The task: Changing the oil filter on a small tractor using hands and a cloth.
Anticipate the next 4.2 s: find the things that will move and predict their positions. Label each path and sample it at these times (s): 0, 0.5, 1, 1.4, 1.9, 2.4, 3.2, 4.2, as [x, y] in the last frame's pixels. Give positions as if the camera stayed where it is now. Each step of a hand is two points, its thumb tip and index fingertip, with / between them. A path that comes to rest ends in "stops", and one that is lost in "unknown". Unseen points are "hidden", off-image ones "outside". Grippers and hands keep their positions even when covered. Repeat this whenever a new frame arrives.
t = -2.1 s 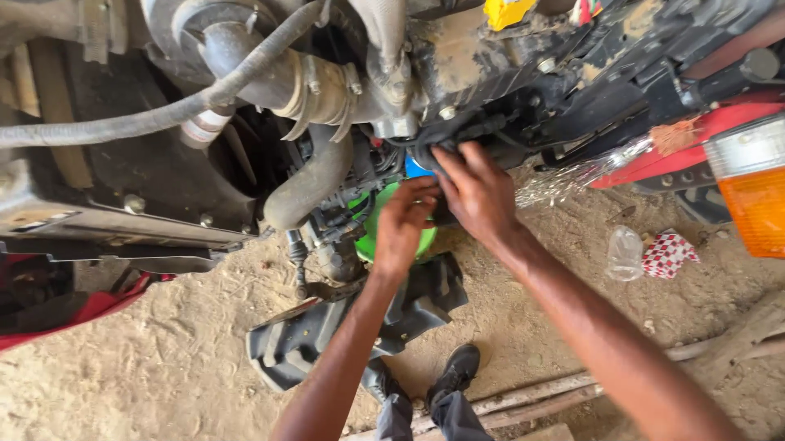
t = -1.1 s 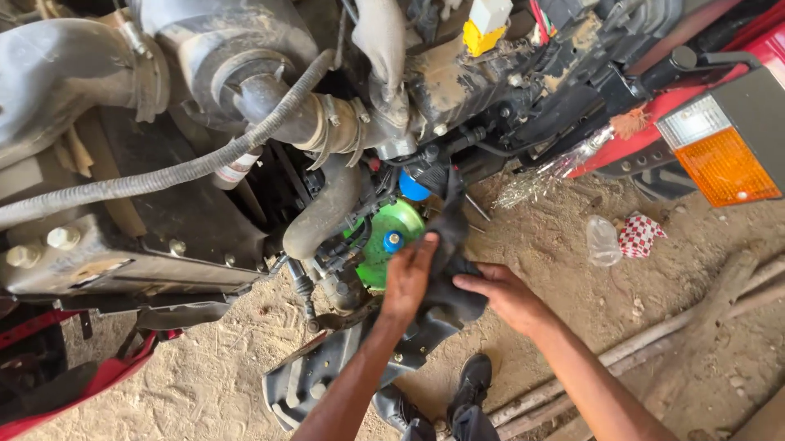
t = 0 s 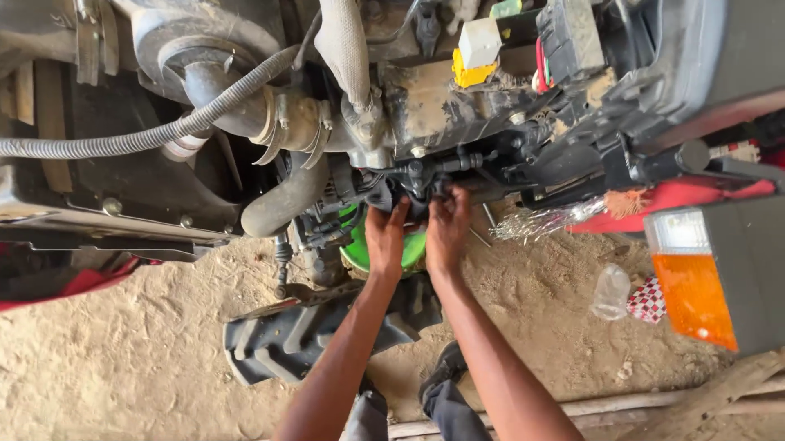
dark grey cloth: [411, 202] [413, 195] [433, 235] [437, 228] [434, 250] [433, 231] [430, 232] [421, 227]
left hand: [402, 200]/[396, 193] [406, 194]/[403, 196] [389, 252]/[392, 256] [440, 231]/[431, 204] [429, 206]/[421, 221] [433, 210]/[430, 222] [433, 193]/[438, 195] [419, 200]/[418, 198]
right hand: [436, 193]/[442, 186] [444, 186]/[450, 182] [463, 212]/[459, 204] [437, 207]/[431, 205] [447, 190]/[441, 177] [457, 173]/[456, 177] [441, 172]/[446, 169] [432, 183]/[433, 179]

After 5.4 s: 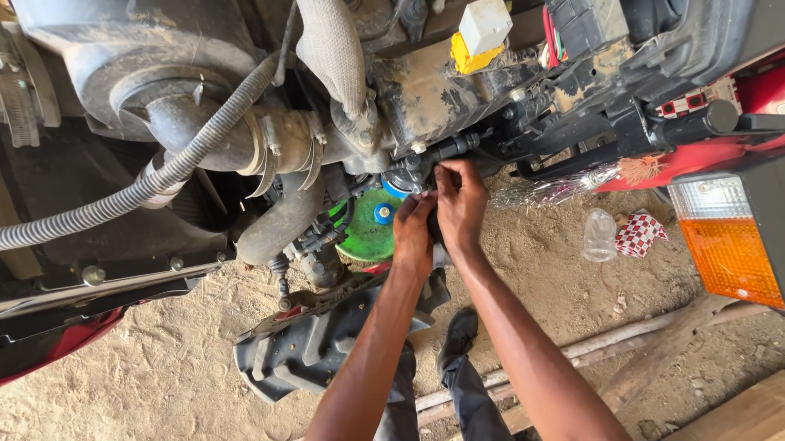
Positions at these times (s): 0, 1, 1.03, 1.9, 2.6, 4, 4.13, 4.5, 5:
dark grey cloth: [434, 223] [401, 282] [399, 284] [347, 291] [333, 265] [371, 233] [389, 240] [399, 283] [449, 347]
left hand: [429, 197]/[434, 196] [405, 275]/[402, 264] [402, 277]/[399, 266] [319, 292]/[302, 274] [369, 225]/[361, 216] [357, 225]/[354, 227] [359, 224]/[355, 228] [402, 254]/[402, 248] outside/[524, 438]
right hand: [439, 171]/[440, 168] [431, 248]/[426, 238] [425, 256]/[419, 245] [393, 291]/[380, 286] [406, 227]/[405, 219] [417, 249]/[412, 243] [415, 246]/[411, 239] [440, 253]/[435, 248] [453, 349]/[441, 300]

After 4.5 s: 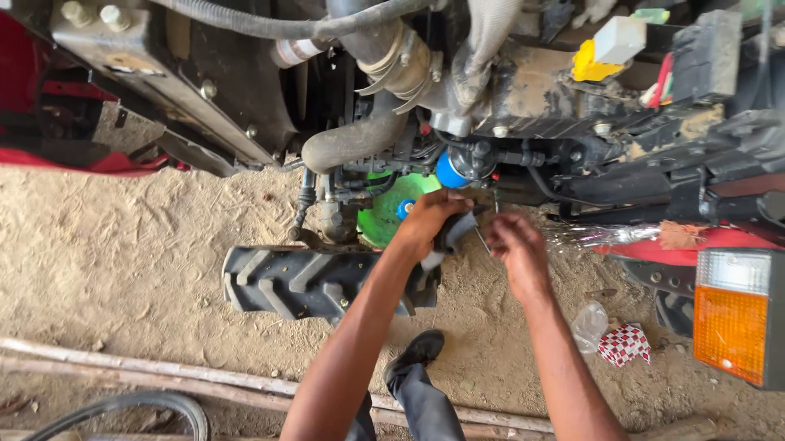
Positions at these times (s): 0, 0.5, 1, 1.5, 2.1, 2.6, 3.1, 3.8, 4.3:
dark grey cloth: [451, 233] [491, 283] [507, 287] [579, 170] outside [578, 167] [511, 20] [502, 11] [500, 36]
left hand: [467, 208]/[468, 206] [548, 364]/[541, 360] [450, 320]/[467, 312] [366, 294]/[430, 297] [646, 387]/[625, 307] [534, 213]/[559, 182] [422, 147]/[449, 135] [406, 187]/[424, 188] [398, 206]/[417, 208]
right hand: [500, 223]/[496, 218] [481, 297]/[484, 259] [556, 256]/[550, 255] [462, 421]/[451, 411] outside [605, 186]/[609, 165] [496, 52]/outside [474, 61]/outside [486, 94]/[525, 14]

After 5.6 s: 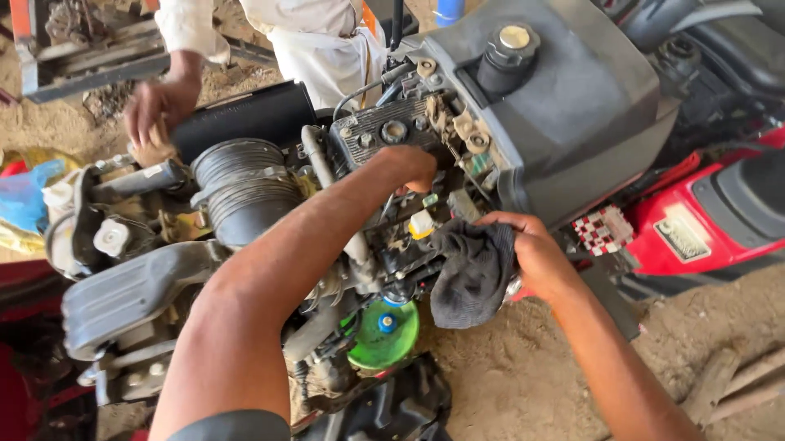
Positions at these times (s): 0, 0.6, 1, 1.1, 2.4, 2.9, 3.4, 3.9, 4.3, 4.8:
dark grey cloth: [471, 269] [487, 253] [446, 271] [441, 273] [220, 254] [263, 179] [277, 166] [250, 229] [285, 240] [253, 240]
small whitish scrap: hidden [432, 168] [308, 331] [281, 399] hidden hidden hidden outside stops
left hand: [414, 185]/[416, 188] [442, 154]/[438, 159] [269, 355]/[274, 367] [242, 414]/[251, 420] [226, 379]/[229, 335] [124, 227]/[118, 211] [127, 191]/[132, 184] [122, 193]/[137, 186] [130, 198]/[140, 193] [139, 194]/[148, 194]
right hand: [490, 237]/[475, 227] [505, 222]/[490, 210] [467, 219]/[453, 214] [461, 219]/[444, 214] [263, 270]/[236, 254] [262, 176]/[259, 164] [281, 153]/[253, 129] [279, 231]/[261, 221] [313, 250]/[314, 219] [271, 210]/[253, 203]

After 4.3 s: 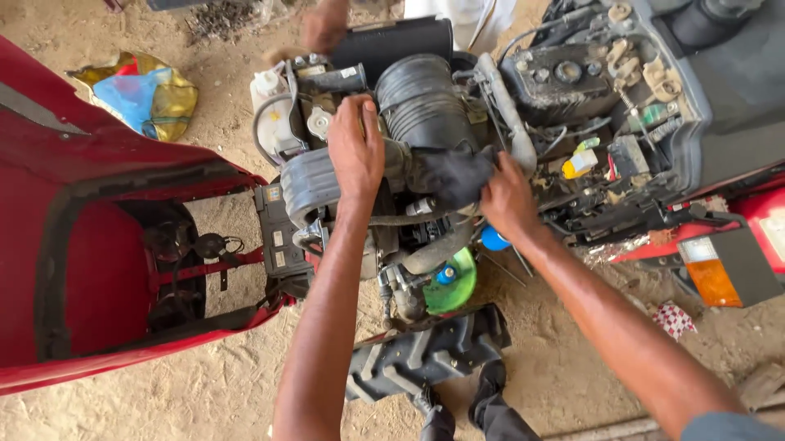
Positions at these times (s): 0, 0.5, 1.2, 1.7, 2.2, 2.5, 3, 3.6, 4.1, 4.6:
dark grey cloth: [451, 174] [434, 166] [463, 273] [415, 221] [435, 255] [466, 296] [546, 315] [573, 292] [507, 412] [530, 356]
left hand: [367, 102]/[367, 102] [371, 101]/[370, 105] [386, 141]/[385, 148] [358, 124]/[374, 126] [450, 226]/[451, 212] [481, 279]/[480, 262] [484, 331]/[476, 315] [563, 341]/[566, 320] [452, 346]/[439, 314] [530, 349]/[490, 321]
right hand: [476, 187]/[487, 158] [459, 141]/[444, 131] [507, 256]/[485, 237] [477, 253]/[458, 218] [446, 202]/[430, 195] [443, 233]/[411, 231] [575, 293]/[557, 292] [572, 282]/[562, 269] [502, 400]/[495, 395] [535, 338]/[516, 326]

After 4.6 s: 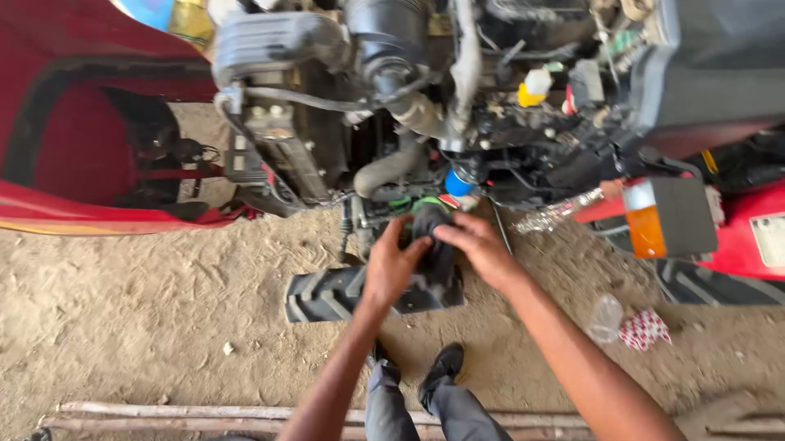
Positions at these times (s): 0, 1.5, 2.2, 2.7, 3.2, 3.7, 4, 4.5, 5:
dark grey cloth: [432, 245] [495, 239] [492, 186] [481, 214] [480, 224] [475, 198] [464, 211] [456, 190] [465, 226]
left hand: [428, 232]/[399, 203] [486, 214]/[482, 223] [466, 195]/[469, 186] [462, 194]/[467, 189] [469, 204]/[473, 203] [471, 178]/[466, 181] [461, 197]/[453, 196] [450, 180]/[450, 180] [451, 214]/[454, 207]
right hand: [440, 230]/[428, 221] [521, 226]/[519, 222] [499, 178]/[501, 177] [494, 184]/[496, 179] [482, 210]/[478, 208] [483, 189]/[487, 192] [471, 202]/[470, 205] [466, 194]/[463, 174] [467, 202]/[492, 185]

